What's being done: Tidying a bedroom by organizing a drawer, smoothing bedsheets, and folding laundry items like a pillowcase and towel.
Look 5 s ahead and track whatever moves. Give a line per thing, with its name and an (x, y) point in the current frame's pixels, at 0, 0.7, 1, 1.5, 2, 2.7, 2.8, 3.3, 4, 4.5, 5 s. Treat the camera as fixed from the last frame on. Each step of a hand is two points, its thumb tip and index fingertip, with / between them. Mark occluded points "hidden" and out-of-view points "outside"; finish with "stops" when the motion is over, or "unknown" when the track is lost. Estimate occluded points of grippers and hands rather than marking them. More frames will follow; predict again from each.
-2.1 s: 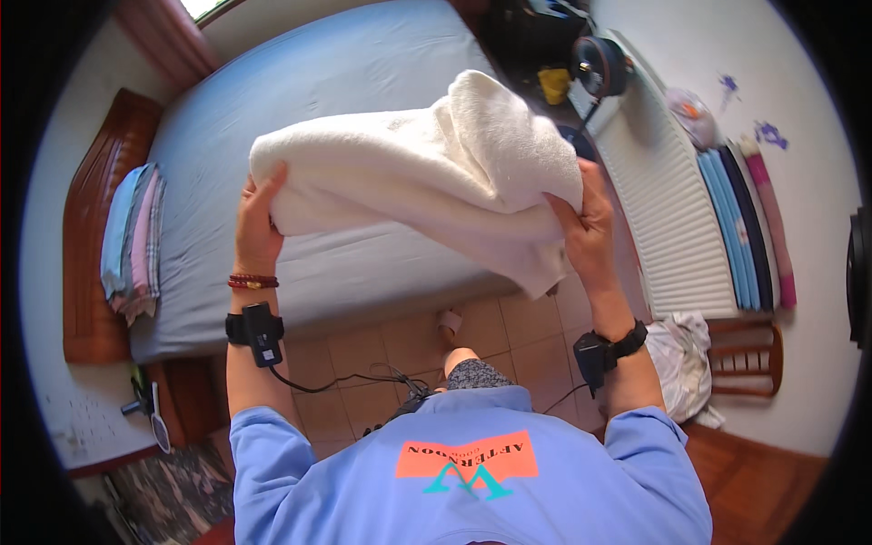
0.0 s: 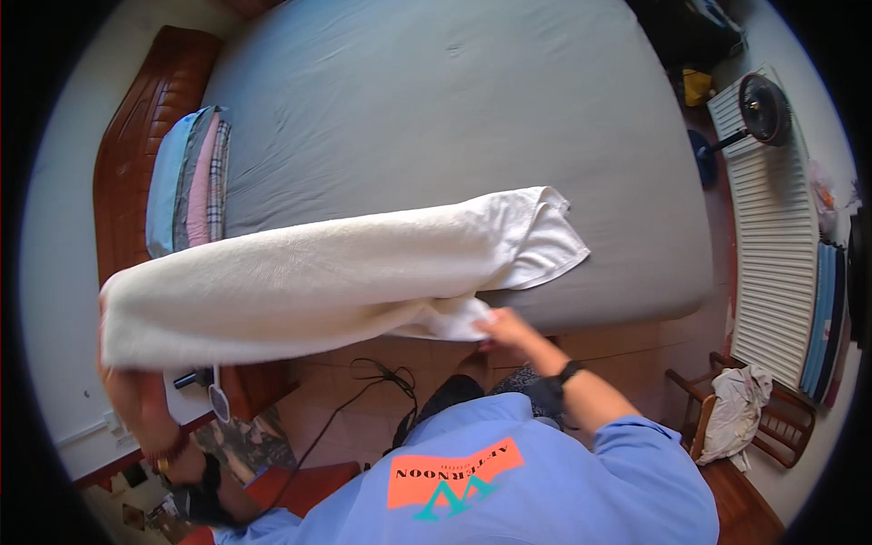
white towel: (341, 279) outside (500, 131) (491, 289) (501, 282) (500, 272) (499, 268) (417, 215) (428, 256) (423, 252) (414, 81)
left hand: (125, 306)/(125, 278) (106, 67)/(122, 53) (206, 226)/(215, 229) (336, 363)/(338, 351) (334, 363)/(329, 367) (294, 341)/(299, 343) (286, 338)/(289, 338) (165, 234)/(177, 213) (234, 372)/(242, 357) (268, 400)/(264, 379) (152, 167)/(156, 154)

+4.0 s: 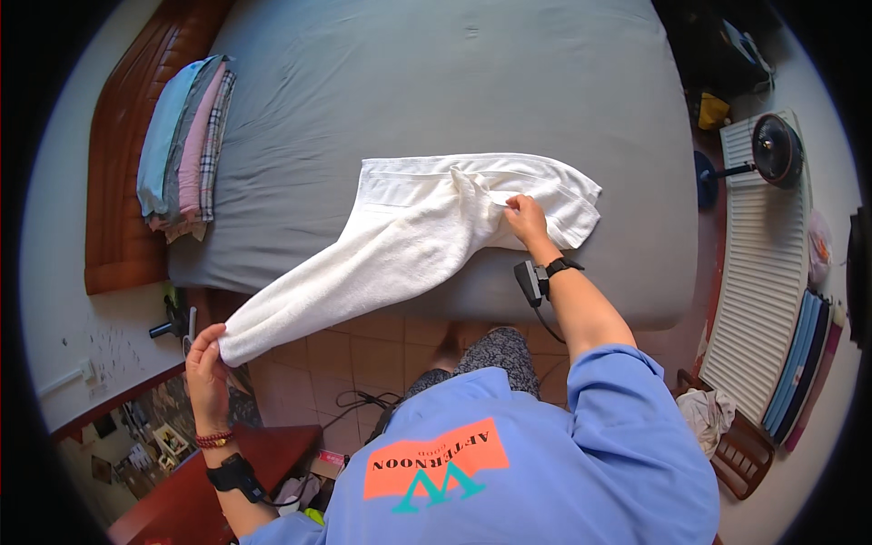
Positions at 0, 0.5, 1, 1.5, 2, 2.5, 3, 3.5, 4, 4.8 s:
white towel: (416, 238) (410, 234) (429, 68) (459, 93) (485, 293) (497, 254) (482, 253) (491, 242) (498, 251) (519, 207)
left hand: (212, 342)/(221, 327) (244, 370)/(241, 349) (143, 128)/(148, 114) (198, 195)/(199, 171) (286, 339)/(290, 330) (315, 219)/(314, 217) (346, 195)/(346, 193) (354, 192)/(354, 190) (384, 176)/(379, 177) (310, 201)/(298, 204)
right hand: (505, 212)/(511, 203) (468, 190)/(472, 193) unknown

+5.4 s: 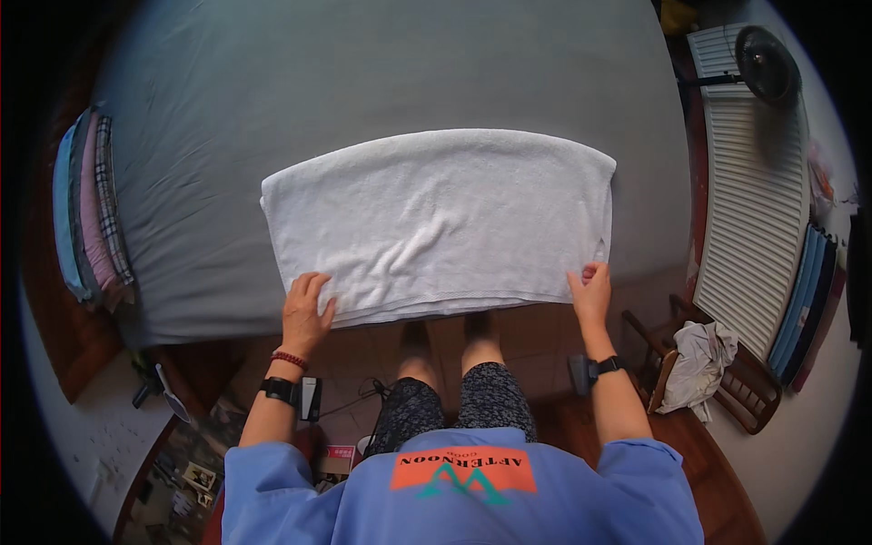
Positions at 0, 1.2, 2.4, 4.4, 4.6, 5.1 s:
white towel: (443, 222) (442, 229) (384, 218) (55, 255) (69, 231) (69, 231)
left hand: (332, 303)/(329, 279) (474, 192)/(461, 158) (331, 290)/(310, 270) (51, 352)/(48, 359) (87, 346)/(83, 348) (167, 392)/(166, 380)
right hand: (571, 277)/(583, 269) (584, 262)/(592, 242) (430, 228)/(454, 206) (36, 274)/(39, 263) (87, 226)/(93, 216) (322, 354)/(330, 361)

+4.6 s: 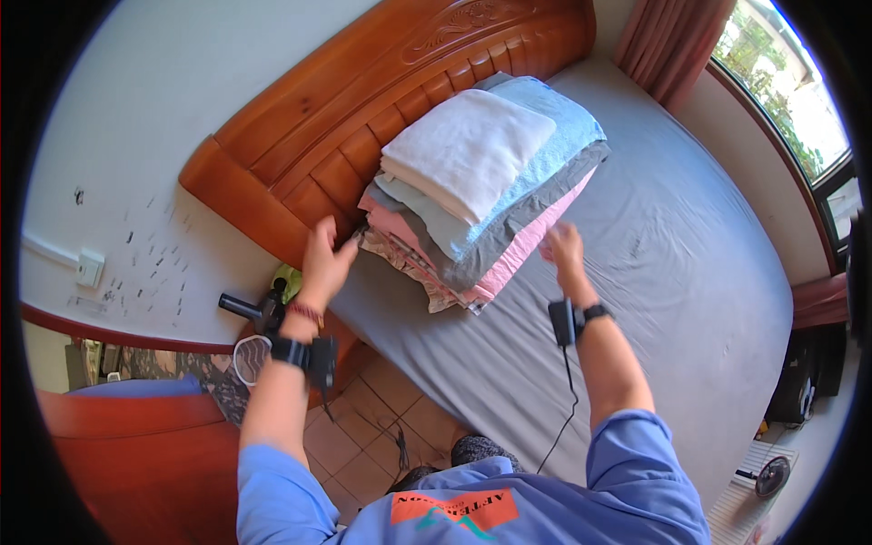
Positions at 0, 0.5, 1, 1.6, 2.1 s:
left hand: (352, 247)/(333, 225) (454, 470)/(458, 456) outside/(551, 539) outside outside
right hand: (549, 232)/(551, 232) (545, 517)/(540, 522) outside outside outside

